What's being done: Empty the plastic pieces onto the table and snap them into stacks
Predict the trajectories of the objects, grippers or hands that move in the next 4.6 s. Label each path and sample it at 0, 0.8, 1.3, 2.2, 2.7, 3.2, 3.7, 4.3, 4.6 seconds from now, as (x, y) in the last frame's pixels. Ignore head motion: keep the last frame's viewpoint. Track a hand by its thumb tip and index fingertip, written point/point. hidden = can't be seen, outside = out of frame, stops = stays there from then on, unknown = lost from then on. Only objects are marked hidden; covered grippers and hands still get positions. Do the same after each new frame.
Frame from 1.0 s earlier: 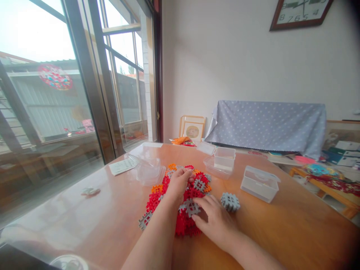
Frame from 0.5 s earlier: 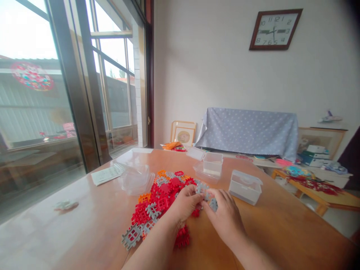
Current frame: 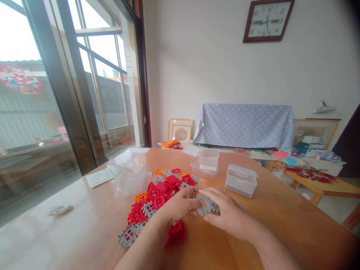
gray plastic lattice piece: (204, 205) (215, 198) (215, 199) (215, 197) (215, 197) (215, 197) (215, 197) (215, 197) hidden
gray plastic lattice piece: hidden hidden hidden hidden hidden hidden (202, 184) (207, 189) (216, 190)
left hand: (204, 207)/(206, 196) (192, 185)/(188, 184) (186, 191)/(188, 189) (190, 199)/(191, 188) (183, 193)/(183, 191) (178, 187)/(181, 186) (203, 192)/(195, 191) (205, 189)/(202, 194) (199, 184)/(197, 188)
right hand: (209, 215)/(198, 193) (218, 206)/(216, 193) (219, 205)/(216, 192) (211, 194)/(208, 189) (214, 191)/(211, 188) (216, 190)/(212, 186) (207, 199)/(207, 182) (211, 198)/(208, 181) (222, 197)/(218, 182)

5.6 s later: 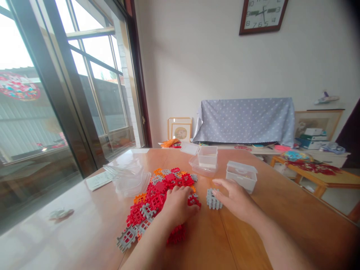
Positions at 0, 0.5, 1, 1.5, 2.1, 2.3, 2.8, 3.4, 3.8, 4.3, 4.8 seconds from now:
stack of gray plastic pieces: (214, 200) (214, 200) (214, 200) (214, 199) (213, 199) (213, 198) (208, 188) (206, 185) stops
gray plastic lattice piece: (214, 195) (214, 195) (214, 195) (214, 195) (214, 194) (214, 193) (208, 185) (206, 181) stops
left hand: (196, 207)/(194, 197) (185, 195)/(184, 188) (187, 192)/(189, 187) (190, 196)/(195, 193) (193, 196)/(196, 193) (189, 191)/(191, 188) (180, 182)/(181, 181) (177, 182)/(179, 181) (178, 188)/(179, 184) (161, 183)/(158, 176) (158, 185)/(159, 178)
right hand: (216, 191)/(212, 183) (216, 190)/(213, 183) (218, 210)/(216, 177) (218, 211)/(217, 177) (218, 208)/(216, 177) (218, 207)/(217, 177) (211, 197)/(213, 171) (209, 194)/(210, 169) (213, 190)/(213, 170) (208, 198)/(205, 186) (207, 197)/(203, 190)

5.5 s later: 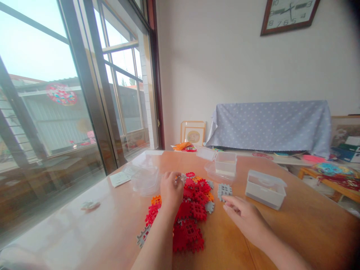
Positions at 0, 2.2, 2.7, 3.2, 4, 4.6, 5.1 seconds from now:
gray plastic lattice piece: (180, 179) (236, 225) stops
gray plastic lattice piece: hidden hidden hidden hidden (201, 186) (224, 207) (233, 209)
left hand: (179, 180)/(182, 176) (196, 185)/(195, 185) (193, 183)/(194, 183) (175, 183)/(178, 182) (196, 186)/(196, 178) (219, 207)/(220, 200) (221, 202)/(217, 199)
right hand: (227, 207)/(221, 198) (244, 237)/(231, 221) (239, 232)/(236, 214) (235, 224)/(231, 210) (233, 206)/(228, 200) (230, 220)/(221, 198) (239, 218)/(232, 205)

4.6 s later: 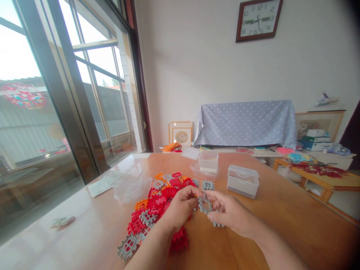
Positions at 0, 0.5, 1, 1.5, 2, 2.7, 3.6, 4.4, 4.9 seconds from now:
gray plastic lattice piece: (205, 204) (214, 205) (210, 208) (218, 209) (218, 216) stops
gray plastic lattice piece: hidden hidden hidden hidden hidden hidden hidden (208, 193) (208, 201)
left hand: (200, 205)/(201, 198) (202, 200)/(199, 197) (207, 204)/(202, 199) (201, 195)/(195, 189) (190, 188)/(187, 186) (170, 196)/(172, 198) (170, 192)/(170, 195) (206, 201)/(206, 201) (206, 199)/(202, 197)
right hand: (210, 216)/(203, 195) (219, 213)/(214, 201) (213, 220)/(204, 196) (223, 218)/(218, 207) (223, 226)/(221, 219) (217, 205)/(214, 198) (215, 204)/(212, 198) (216, 192)/(214, 191) (213, 199)/(211, 195)

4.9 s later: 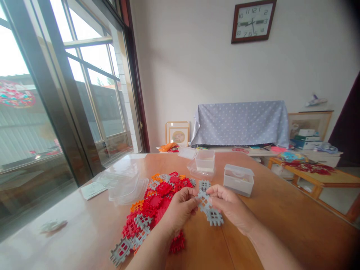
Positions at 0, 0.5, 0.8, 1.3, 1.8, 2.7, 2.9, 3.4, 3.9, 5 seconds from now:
gray plastic lattice piece: (204, 201) (209, 203) (214, 211) (214, 214) (214, 215) (214, 215) (214, 215) (214, 215) (214, 214) (210, 191)
left hand: (203, 199)/(198, 197) (204, 200)/(196, 197) (195, 193)/(191, 193) (189, 190)/(186, 191) (179, 185)/(178, 187) (168, 201)/(172, 200) (169, 207)/(171, 204) (171, 199)/(172, 201) (172, 199)/(174, 197) (181, 196)/(183, 192)
right hand: (210, 198)/(207, 195) (213, 211)/(207, 197) (220, 219)/(212, 207) (220, 224)/(215, 216) (217, 215)/(211, 204) (211, 204)/(207, 199) (211, 204)/(207, 198) (219, 195)/(214, 192) (223, 227)/(209, 206) (216, 199)/(212, 187)

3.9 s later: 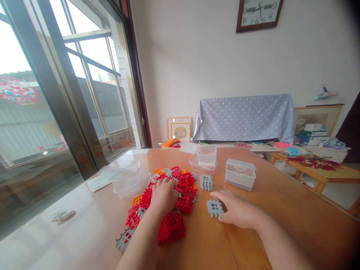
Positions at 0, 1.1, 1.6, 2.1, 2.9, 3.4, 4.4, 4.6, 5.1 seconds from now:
gray plastic lattice piece: (215, 209) (215, 209) (215, 209) (215, 209) (214, 208) (209, 180) (206, 178) stops
gray plastic lattice piece: (215, 206) (211, 184) (205, 177) (204, 178) (203, 178) hidden hidden hidden hidden
left hand: (174, 192)/(175, 190) (182, 189)/(185, 186) stops
right hand: (223, 218)/(210, 199) (216, 193)/(213, 181) (210, 182)/(208, 172) unknown

